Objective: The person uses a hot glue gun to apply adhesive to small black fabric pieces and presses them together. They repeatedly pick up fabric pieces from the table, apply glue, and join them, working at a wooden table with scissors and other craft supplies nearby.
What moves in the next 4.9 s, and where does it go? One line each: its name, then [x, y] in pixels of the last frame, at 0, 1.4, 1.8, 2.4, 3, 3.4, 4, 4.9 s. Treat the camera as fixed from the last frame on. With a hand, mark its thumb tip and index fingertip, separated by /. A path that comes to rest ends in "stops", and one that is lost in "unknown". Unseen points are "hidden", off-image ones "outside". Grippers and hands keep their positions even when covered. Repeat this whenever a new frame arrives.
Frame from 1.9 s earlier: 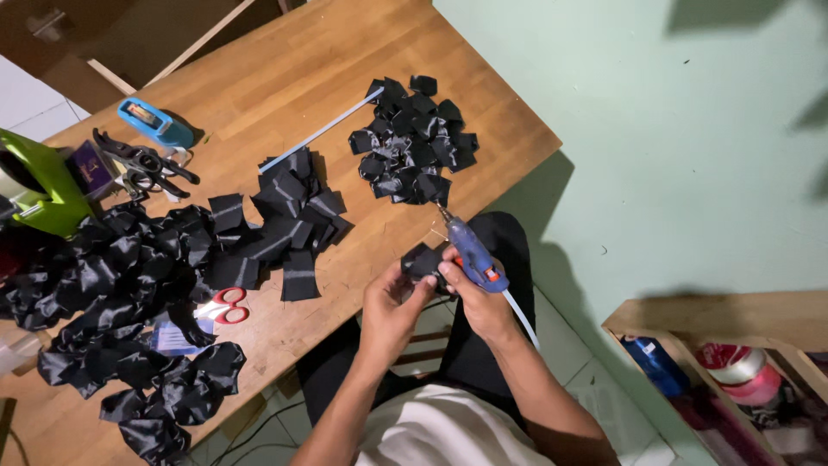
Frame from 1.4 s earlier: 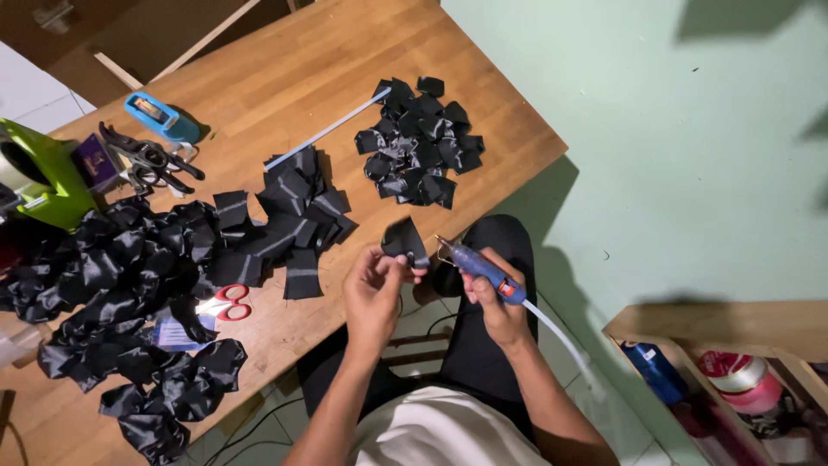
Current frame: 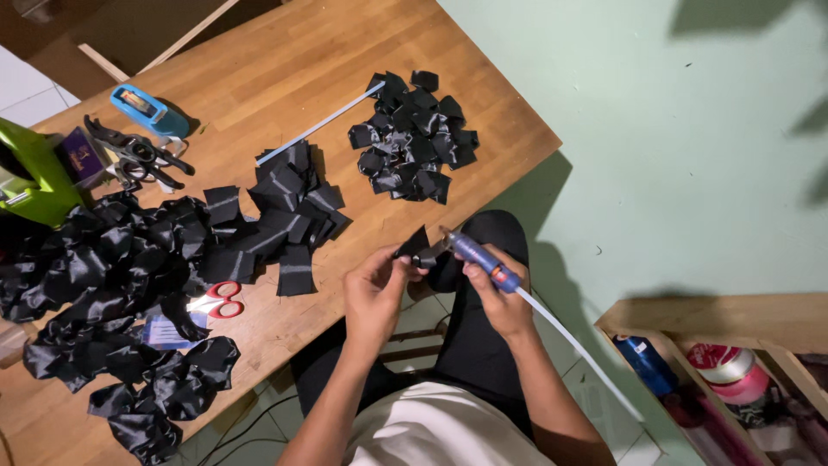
blue hot glue gun: [484, 260] [483, 257] [478, 241] [459, 154] [460, 171] [456, 180] [439, 183] [425, 183]
black fabric piece: [415, 246] [433, 254] [427, 255] [434, 145] hidden hidden hidden hidden
black fabric piece: [295, 272] [295, 272] [295, 272] [295, 272] [290, 265] [253, 260] [456, 270] [438, 247]
left hand: [403, 260]/[412, 249] [436, 268]/[431, 273] [450, 268]/[444, 268] [369, 260]/[376, 260] [280, 280]/[274, 289] [241, 293]/[240, 263] [461, 277]/[481, 287] [445, 260]/[459, 288]
right hand: [467, 262]/[459, 265] [451, 262]/[452, 261] [446, 254]/[451, 249] [434, 165]/[430, 160] [444, 173]/[449, 175] [451, 180]/[456, 180] [452, 176]/[451, 160] [436, 192]/[436, 181]

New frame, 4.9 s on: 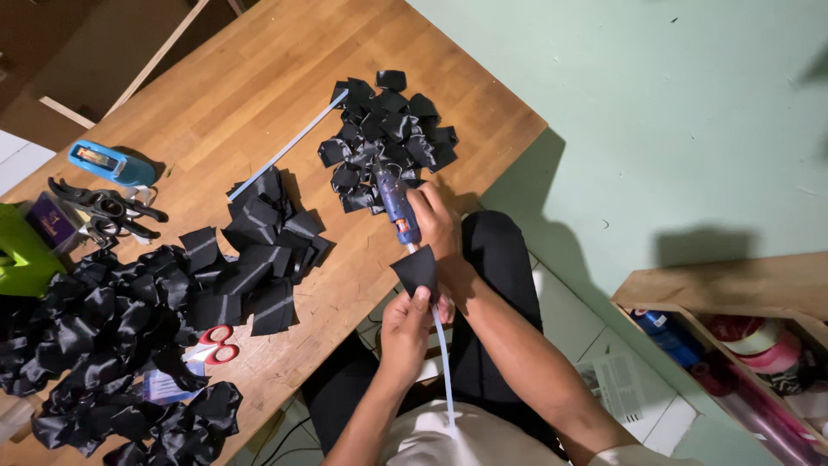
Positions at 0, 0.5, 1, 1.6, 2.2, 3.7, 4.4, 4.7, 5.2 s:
blue hot glue gun: [396, 203] [422, 192] [422, 213] [427, 245] [434, 287] [436, 267] [447, 283] [443, 300] [445, 310]
black fabric piece: [417, 272] [384, 257] [363, 257] [371, 272] [350, 288] [372, 295] [395, 303] [395, 311] [392, 321]
left hand: [423, 289]/[443, 314] [375, 270]/[380, 267] [350, 267]/[357, 254] [362, 275]/[357, 276] [346, 285]/[347, 273] [373, 288]/[372, 284] [381, 293]/[396, 298] [382, 297]/[393, 298] [380, 294]/[391, 313]
right hand: [409, 210]/[407, 200] [399, 216]/[398, 210] [396, 242]/[394, 224] [400, 255]/[394, 257] [425, 292]/[427, 297] [404, 300]/[401, 276] [411, 291]/[406, 285] [411, 294]/[400, 294] [411, 303]/[401, 306]

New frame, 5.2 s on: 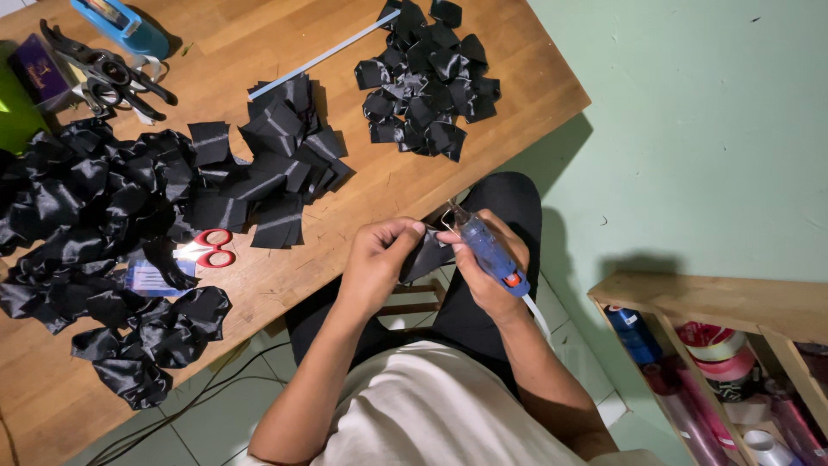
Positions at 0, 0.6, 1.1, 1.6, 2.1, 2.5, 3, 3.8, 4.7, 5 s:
blue hot glue gun: [489, 252] [491, 240] [481, 228] [482, 249] [477, 243] [495, 233] [491, 233] [487, 248] [472, 224] [485, 224]
black fabric piece: [426, 255] [424, 247] [430, 260] [409, 242] [410, 243] [423, 255] [438, 269] [434, 267] stops
left hand: [420, 225]/[429, 246] [441, 240]/[437, 243] [434, 236]/[440, 230] [397, 217]/[408, 208] [399, 218]/[412, 212] [418, 228]/[427, 224] [431, 247]/[441, 256] [438, 239]/[445, 241] [434, 238]/[436, 241] [431, 236]/[432, 238]
right hand: [454, 239]/[444, 240] [457, 239]/[452, 224] [442, 233]/[446, 235] [478, 258]/[470, 259] [465, 245]/[474, 257] [468, 239]/[458, 224] [451, 232]/[448, 227] [452, 242]/[445, 238] [440, 243]/[443, 235] [450, 239]/[453, 232]

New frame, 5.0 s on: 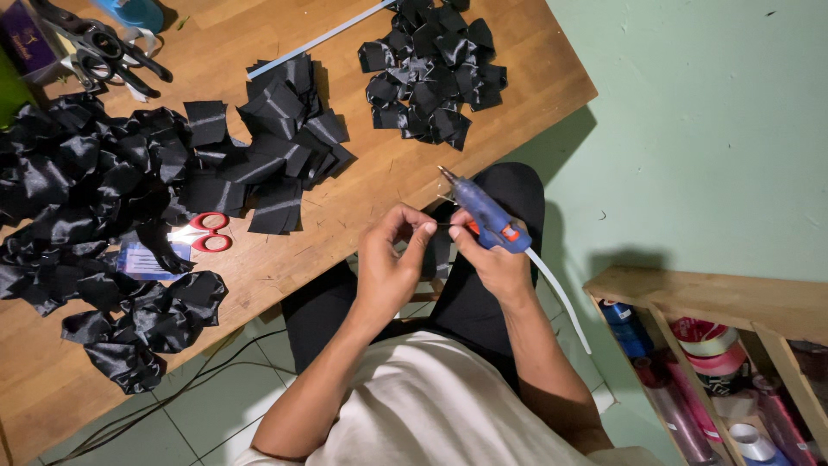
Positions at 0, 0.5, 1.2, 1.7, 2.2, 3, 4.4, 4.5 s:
blue hot glue gun: [488, 214] [482, 217] [492, 239] [477, 243] [509, 231] [485, 223] [489, 204] [491, 209]
black fabric piece: [436, 250] [430, 227] [406, 199] [395, 199] [388, 191] [419, 213] [427, 210] [414, 202]
left hand: [434, 224]/[434, 225] [414, 212]/[412, 214] [401, 210]/[402, 214] [391, 208]/[394, 210] [391, 206]/[395, 205] [421, 226]/[426, 230] [426, 224]/[421, 217] [412, 214]/[406, 211]
right hand: [451, 227]/[455, 221] [440, 235]/[450, 224] [487, 248]/[470, 235] [467, 247]/[469, 256] [476, 240]/[465, 233] [442, 224]/[447, 222] [455, 208]/[447, 202] [479, 221]/[456, 211]

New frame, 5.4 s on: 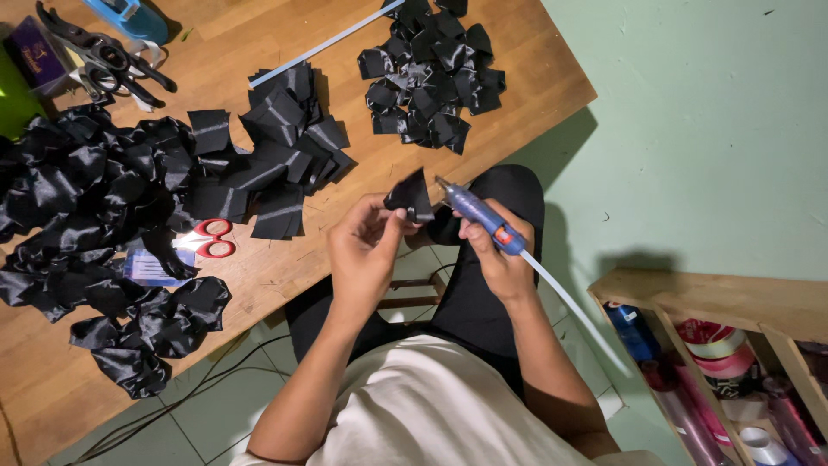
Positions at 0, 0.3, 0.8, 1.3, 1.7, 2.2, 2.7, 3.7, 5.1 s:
blue hot glue gun: [484, 217] [488, 233] [487, 215] [473, 211] [526, 189] [529, 191] [524, 190] [467, 193] [308, 247]
black fabric piece: [410, 198] [424, 198] [436, 212] [429, 213] [396, 127] [369, 101] stops
black fabric piece: [277, 215] [277, 215] [277, 215] [277, 215] [277, 215] [277, 215] [271, 199] [320, 229] [249, 308]
left hand: [401, 211]/[408, 202] [422, 223]/[424, 213] [434, 235]/[438, 222] [425, 228]/[412, 211] [424, 137]/[403, 116] [389, 198]/[392, 199] [294, 180]/[279, 166] [304, 237]/[294, 234] [234, 319]/[222, 311]
right hand: [466, 218]/[456, 221] [441, 233]/[443, 222] [449, 217]/[461, 214] [436, 222]/[447, 221] [489, 196]/[488, 192] [482, 203]/[486, 199] [491, 194]/[488, 202] [440, 203]/[431, 206] [281, 280]/[281, 270]

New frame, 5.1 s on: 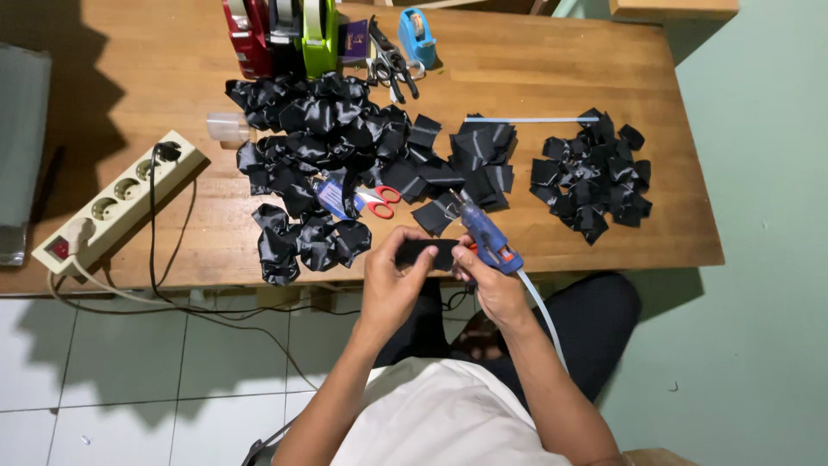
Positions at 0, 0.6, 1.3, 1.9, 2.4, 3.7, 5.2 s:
blue hot glue gun: [488, 237] [504, 236] [532, 246] [551, 245] [560, 257] [557, 246] [560, 255]
black fabric piece: [430, 254] [424, 230] [462, 227] [497, 251] [506, 259] [506, 259] [508, 243]
left hand: [432, 250]/[429, 240] [431, 228]/[429, 219] [465, 227]/[473, 213] [513, 248]/[510, 235] [501, 237]/[511, 252] [519, 250]/[520, 247] [500, 221]/[510, 214]
right hand: [454, 249]/[457, 243] [497, 241]/[475, 242] [524, 247]/[521, 262] [513, 250]/[515, 241] [523, 254]/[521, 245] [525, 249]/[526, 247] [548, 252]/[557, 264]

